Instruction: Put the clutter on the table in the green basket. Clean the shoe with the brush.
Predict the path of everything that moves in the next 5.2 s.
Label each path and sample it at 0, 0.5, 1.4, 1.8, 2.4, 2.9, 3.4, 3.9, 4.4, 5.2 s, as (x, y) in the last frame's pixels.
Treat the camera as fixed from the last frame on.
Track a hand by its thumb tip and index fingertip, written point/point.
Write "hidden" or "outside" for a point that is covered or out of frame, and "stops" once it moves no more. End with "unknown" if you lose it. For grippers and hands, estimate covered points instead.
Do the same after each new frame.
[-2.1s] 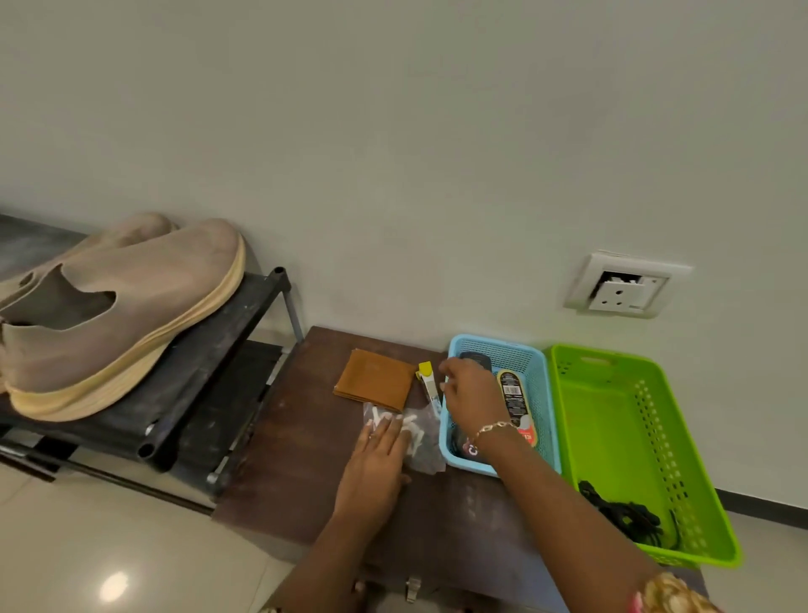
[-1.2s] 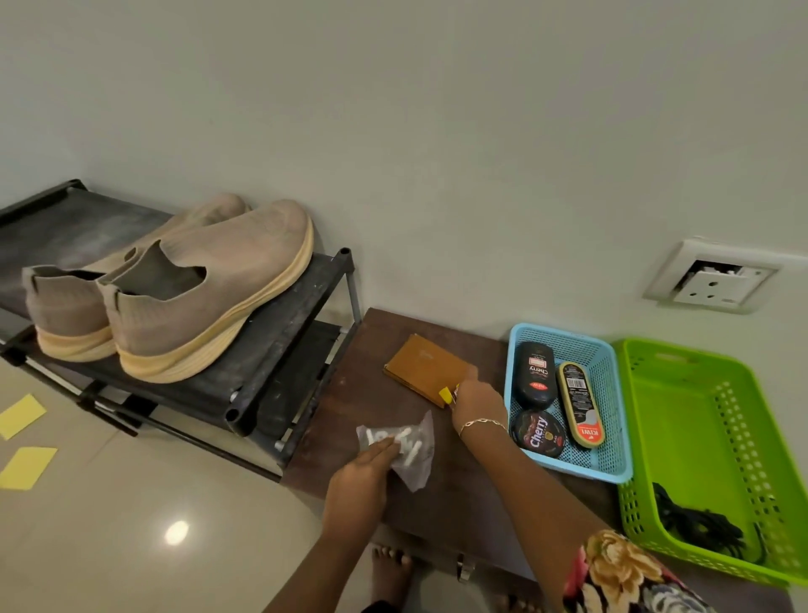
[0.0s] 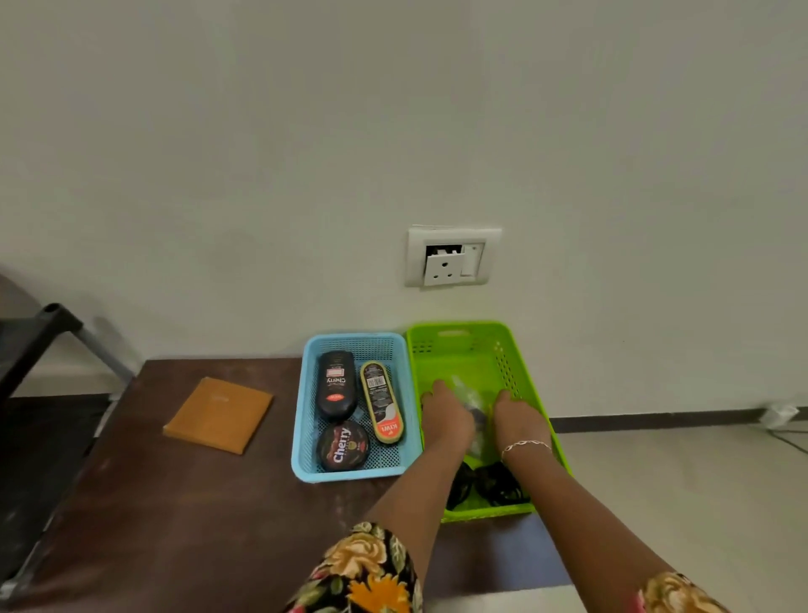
clear plastic bag of small white items: (472, 415) (456, 420) (458, 436) stops
brown leather wallet: (220, 415) (220, 415) (220, 415) (220, 412) (229, 405) (473, 345) (464, 374) (442, 379) (458, 384) (458, 384)
left hand: (457, 409)/(445, 384) (428, 413)/(440, 383) (365, 432)/(365, 409) (206, 444)/(197, 423) (183, 450)/(165, 415) (336, 450)/(322, 403) (384, 441)/(376, 399) (335, 479)/(326, 430) outside outside
right hand: (514, 410)/(509, 399) (464, 414)/(469, 393) (444, 398)/(437, 382) (245, 385)/(238, 379) (227, 389)/(238, 374) (498, 342)/(495, 328) (492, 359)/(484, 347) (448, 396)/(440, 372) outside outside

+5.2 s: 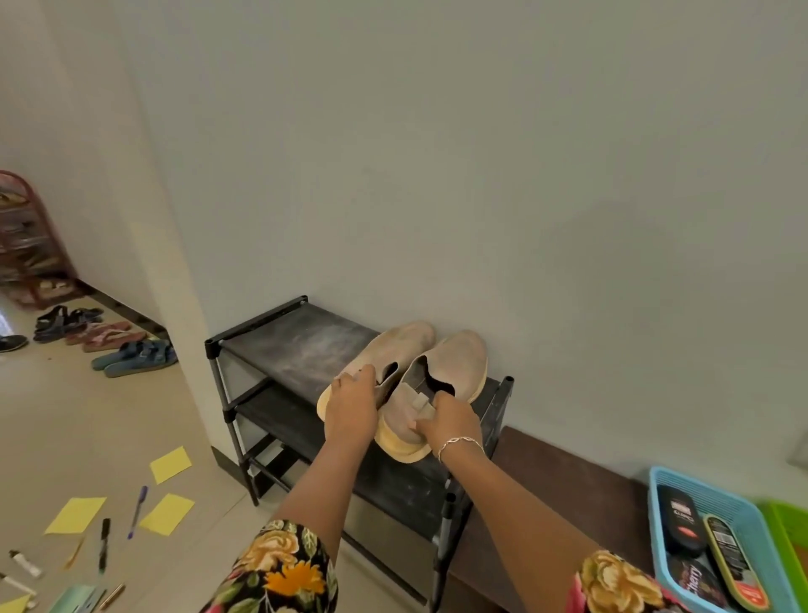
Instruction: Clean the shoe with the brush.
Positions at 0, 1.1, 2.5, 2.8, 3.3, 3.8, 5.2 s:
beige slip-on shoe: (433, 389) (609, 483) (615, 562) (618, 566) (617, 563) (614, 607) outside
beige slip-on shoe: (379, 364) (528, 458) (520, 515) stops
yellow shoe brush with black bristles: (735, 562) (735, 562) (724, 547) (721, 544) (719, 563) outside outside
left hand: (374, 387)/(369, 383) (526, 481)/(523, 469) (638, 589)/(627, 556) (627, 585)/(623, 551) (657, 582)/(643, 558) outside (561, 573)/(559, 574)
right hand: (416, 421)/(429, 415) (657, 537)/(689, 552) (734, 572)/(747, 551) (730, 562)/(736, 539) (736, 573)/(757, 561) outside outside

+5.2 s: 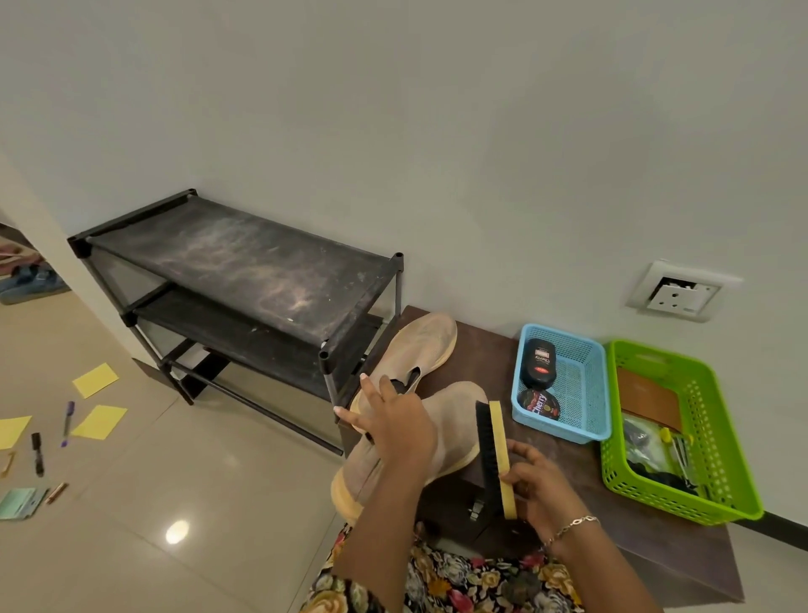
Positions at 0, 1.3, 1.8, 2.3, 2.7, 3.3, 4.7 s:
beige slip-on shoe: (436, 442) (430, 443) (431, 431) (430, 421) (400, 472) (414, 443) (414, 445)
yellow shoe brush with black bristles: (496, 459) (484, 387) (512, 390) (469, 404) (463, 420) (463, 420) (465, 467)
left hand: (415, 406)/(417, 408) (411, 440)/(411, 436) (418, 424)/(420, 422) (416, 425)/(420, 426) (433, 417)/(421, 403) (454, 446)/(394, 411) (425, 472)/(400, 431)
right hand: (498, 482)/(492, 446) (482, 409)/(478, 374) (501, 408)/(510, 380) (466, 413)/(466, 392) (463, 422)/(455, 411) (466, 424)/(463, 404) (468, 478)/(467, 448)

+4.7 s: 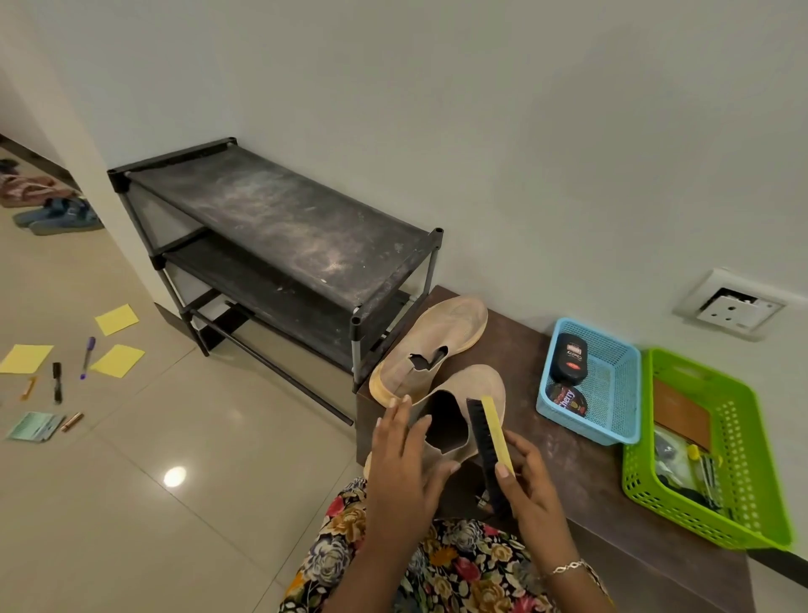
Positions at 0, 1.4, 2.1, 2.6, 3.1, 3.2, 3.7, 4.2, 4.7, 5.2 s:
beige slip-on shoe: (444, 423) (443, 429) (437, 429) (440, 433) (442, 444) (442, 445) (446, 437) (440, 431) stops
yellow shoe brush with black bristles: (492, 452) (475, 397) (468, 382) (479, 369) (442, 417) (464, 406) (501, 388) (481, 396) (466, 392) (454, 408)
left hand: (453, 452)/(430, 407) (441, 427)/(454, 413) (435, 425)/(446, 425) (434, 440)/(441, 441) (436, 462)/(438, 452) (436, 460)/(440, 450) (436, 455)/(445, 434) (424, 439)/(430, 425) (421, 417)/(425, 416) (418, 414)/(423, 415)
right hand: (494, 464)/(497, 433) (480, 413)/(472, 388) (472, 395)/(468, 371) (480, 380)/(479, 362) (453, 423)/(442, 402) (472, 415)/(460, 393) (506, 403)/(495, 375) (488, 409)/(481, 384) (471, 406)/(465, 383) (458, 428)/(448, 403)

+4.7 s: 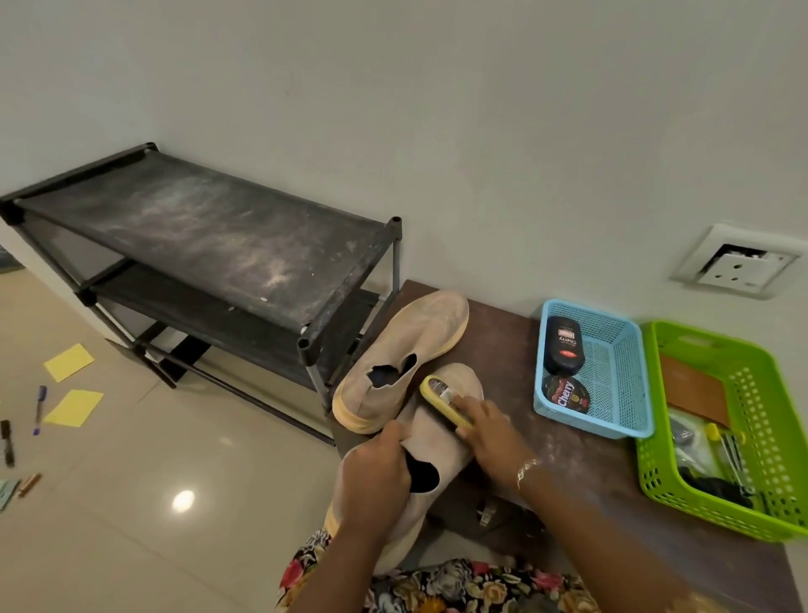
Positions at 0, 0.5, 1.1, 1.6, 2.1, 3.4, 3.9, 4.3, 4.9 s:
yellow shoe brush with black bristles: (448, 404) (434, 431) (431, 456) (452, 458) (480, 405) (433, 428) (449, 404) (472, 387) (476, 369)
left hand: (395, 449)/(402, 444) (392, 445)/(399, 443) (390, 459)/(396, 444) (388, 441)/(397, 438) (385, 435)/(395, 432) (430, 473)/(435, 457) (403, 446)/(408, 446) (400, 439)/(407, 448) (387, 437)/(392, 436)
right hand: (455, 420)/(446, 393) (440, 455)/(426, 425) (432, 488)/(426, 451) (448, 486)/(447, 455) (478, 425)/(485, 403) (443, 442)/(428, 420) (453, 423)/(446, 398) (479, 403)/(478, 379) (478, 386)/(482, 368)

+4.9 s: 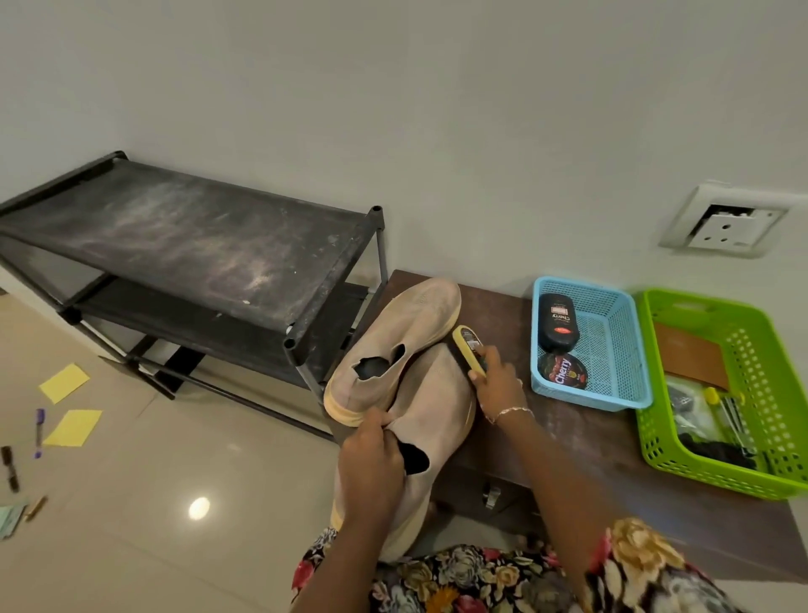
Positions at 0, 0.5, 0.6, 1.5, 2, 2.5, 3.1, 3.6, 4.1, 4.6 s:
beige slip-on shoe: (414, 440) (416, 440) (419, 445) (450, 489) (419, 534) (391, 527) (398, 504) (390, 535) stops
yellow shoe brush with black bristles: (470, 354) (437, 491) (475, 479) (571, 521) (504, 493) (461, 483) (371, 564) (439, 451) (468, 430) (461, 438)
left hand: (383, 430)/(389, 428) (381, 425)/(390, 422) (394, 422)/(403, 410) (411, 429)/(434, 447) (383, 478)/(400, 489) (349, 495)/(360, 499) (348, 502)/(357, 493) (348, 500)/(345, 523) (354, 493)/(354, 512) (349, 492)/(348, 511)
right hand: (473, 370)/(477, 352) (428, 523)/(435, 475) (477, 505)/(469, 466) (577, 532)/(566, 497) (504, 494)/(499, 457) (461, 492)/(453, 447) (393, 599)/(357, 531) (457, 474)/(431, 425) (471, 447)/(460, 407) (467, 459)/(454, 414)

